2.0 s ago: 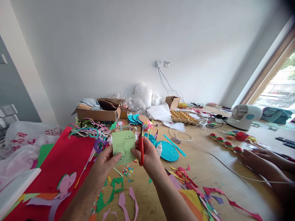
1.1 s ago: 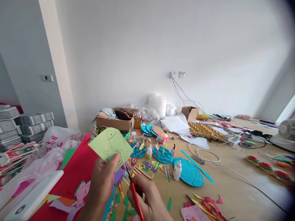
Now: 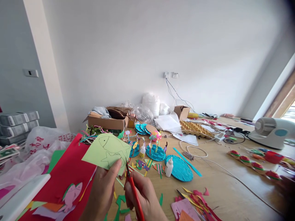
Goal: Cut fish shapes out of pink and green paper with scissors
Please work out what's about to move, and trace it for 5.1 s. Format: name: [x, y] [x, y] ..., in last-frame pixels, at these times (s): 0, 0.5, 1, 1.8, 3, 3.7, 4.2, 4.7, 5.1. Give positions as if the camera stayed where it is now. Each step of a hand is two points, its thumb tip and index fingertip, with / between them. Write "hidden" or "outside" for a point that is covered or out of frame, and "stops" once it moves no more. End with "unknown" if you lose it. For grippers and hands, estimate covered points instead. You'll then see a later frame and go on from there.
left hand: [122, 159]/[119, 165] [120, 159]/[118, 172] [122, 160]/[120, 173] [124, 160]/[122, 172] [121, 159]/[117, 172] stops

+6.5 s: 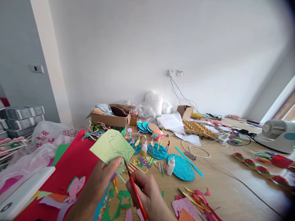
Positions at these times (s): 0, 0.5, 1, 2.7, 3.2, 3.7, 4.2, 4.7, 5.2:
left hand: [121, 158]/[123, 163] [122, 157]/[125, 162] [121, 154]/[123, 154] unknown

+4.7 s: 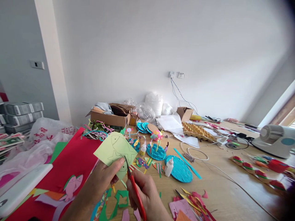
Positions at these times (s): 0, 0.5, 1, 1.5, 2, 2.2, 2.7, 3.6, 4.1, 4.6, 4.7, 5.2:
light green paper with fish drawings: [116, 152] [115, 152] [115, 153] [115, 153] [115, 153] [115, 154] [115, 155] [118, 152] [118, 152] [120, 155] [120, 159] [120, 159]
red-handled scissors: [134, 186] [135, 186] [136, 187] [136, 187] [135, 187] [135, 187] [135, 188] [136, 186] [136, 186] [140, 187] [141, 188] [142, 190]
left hand: [125, 158]/[123, 165] [125, 159]/[119, 168] [124, 160]/[116, 170] [124, 160]/[116, 169] [121, 158]/[121, 162] [121, 155]/[124, 154] [121, 157]/[123, 161] [123, 156]/[129, 149] [123, 155]/[129, 149] [123, 161]/[122, 170] [123, 162]/[123, 170] [121, 161]/[121, 166]
right hand: [124, 181]/[131, 194] [124, 181]/[132, 193] [122, 182]/[132, 195] [123, 181]/[133, 195] [124, 182]/[134, 195] [122, 184]/[132, 196] [124, 183]/[133, 195] [125, 181]/[133, 193] [127, 183]/[133, 194] [128, 185]/[138, 194] [129, 186]/[139, 195] [133, 187]/[141, 197]

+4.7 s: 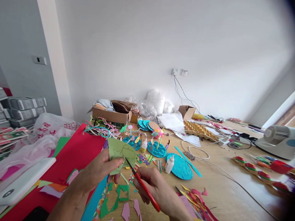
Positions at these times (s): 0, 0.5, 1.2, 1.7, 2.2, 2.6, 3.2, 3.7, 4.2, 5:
left hand: [124, 158]/[124, 166] [123, 156]/[123, 161] [125, 157]/[121, 174] [126, 159]/[127, 169] [125, 160]/[126, 169] [126, 160]/[124, 171] [124, 157]/[123, 169] [126, 157]/[124, 169] [127, 155]/[125, 168] [127, 155]/[127, 167]
right hand: [130, 181]/[139, 190] [134, 182]/[142, 192] [132, 185]/[144, 199] [131, 183]/[144, 197] [131, 184]/[143, 196] [133, 185]/[144, 195] [133, 183]/[142, 192] [129, 180]/[141, 191] [132, 172]/[141, 192] [129, 177]/[141, 191]

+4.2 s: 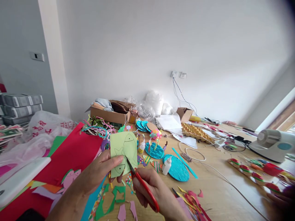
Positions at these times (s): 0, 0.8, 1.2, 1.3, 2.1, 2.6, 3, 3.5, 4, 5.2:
light green paper with fish drawings: [123, 153] [122, 153] [122, 154] [122, 154] [122, 156] [122, 157] [123, 158] [123, 158] [121, 161] [123, 156]
left hand: [126, 156]/[123, 169] [126, 156]/[125, 168] [125, 155]/[131, 156] [125, 155]/[131, 156] [123, 157]/[131, 151] [123, 158]/[131, 152] [123, 159]/[131, 155] [123, 159]/[131, 153] [122, 160]/[130, 155] [124, 153]/[122, 163]
right hand: [130, 173]/[139, 194] [127, 178]/[138, 192] [128, 182]/[138, 192] [128, 182]/[138, 192] [130, 181]/[140, 191] [131, 183]/[140, 194] [132, 183]/[140, 193] [131, 184]/[139, 194] [130, 185]/[141, 195] [125, 179]/[132, 191]

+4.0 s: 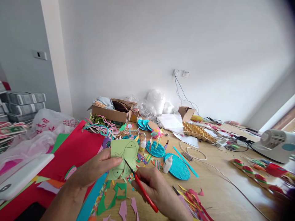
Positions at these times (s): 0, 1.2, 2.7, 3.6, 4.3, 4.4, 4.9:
light green paper with fish drawings: [123, 158] [124, 153] [127, 150] [129, 152] [128, 152] [128, 152] [128, 155]
left hand: [124, 158]/[131, 153] [126, 151]/[124, 160] [127, 149]/[125, 156] [128, 150]/[118, 162] [130, 150]/[120, 161] [129, 149]/[122, 160] [127, 150]/[121, 159]
right hand: [131, 182]/[142, 192] [126, 176]/[133, 188] [129, 165]/[129, 182] [127, 165]/[126, 183] [126, 166]/[132, 183] stops

